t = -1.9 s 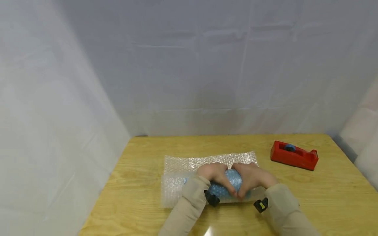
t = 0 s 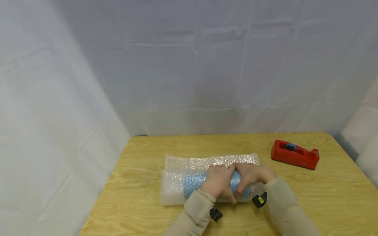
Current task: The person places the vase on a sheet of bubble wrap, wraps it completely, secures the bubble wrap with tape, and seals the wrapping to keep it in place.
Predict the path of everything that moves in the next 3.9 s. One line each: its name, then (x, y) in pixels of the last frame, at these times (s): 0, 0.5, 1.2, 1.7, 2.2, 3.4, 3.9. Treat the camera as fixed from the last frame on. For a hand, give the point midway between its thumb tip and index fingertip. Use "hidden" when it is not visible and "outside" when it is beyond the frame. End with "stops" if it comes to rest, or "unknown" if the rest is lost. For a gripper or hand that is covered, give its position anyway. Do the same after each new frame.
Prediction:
light blue vase: (216, 184) (215, 186) (214, 189) (214, 188) (214, 186) (215, 184) (214, 195)
clear bubble wrap sheet: (212, 180) (212, 181) (214, 184) (214, 183) (214, 183) (213, 181) (213, 193)
left hand: (229, 183) (228, 185) (229, 186) (227, 187) (228, 184) (229, 184) (230, 195)
right hand: (227, 183) (228, 182) (229, 184) (228, 184) (228, 185) (228, 183) (229, 194)

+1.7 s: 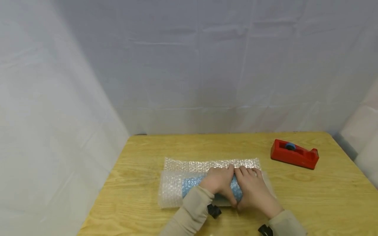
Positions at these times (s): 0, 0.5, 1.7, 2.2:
clear bubble wrap sheet: (214, 184) (214, 183) (213, 182) (213, 193)
left hand: (227, 187) (228, 185) (229, 184) (230, 195)
right hand: (229, 184) (228, 185) (228, 183) (229, 194)

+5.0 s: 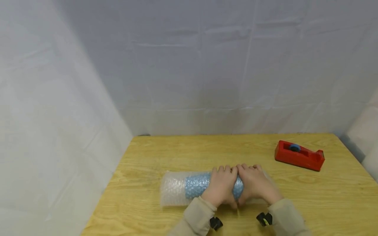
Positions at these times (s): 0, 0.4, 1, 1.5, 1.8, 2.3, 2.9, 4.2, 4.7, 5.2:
light blue vase: (216, 186) (216, 185) (216, 184) (216, 184) (216, 183) (216, 181) (216, 179) (216, 178) (215, 178) (216, 175)
clear bubble wrap sheet: (217, 187) (218, 187) (219, 186) (218, 186) (218, 185) (217, 183) (218, 182) (217, 179) (216, 179) (217, 176)
left hand: (231, 186) (231, 184) (230, 182) (229, 182) (230, 182) (230, 182) (230, 180) (230, 177) stops
right hand: (228, 184) (230, 180) (228, 182) (227, 181) (227, 180) (227, 179) (227, 178) (229, 175) (228, 175) (227, 172)

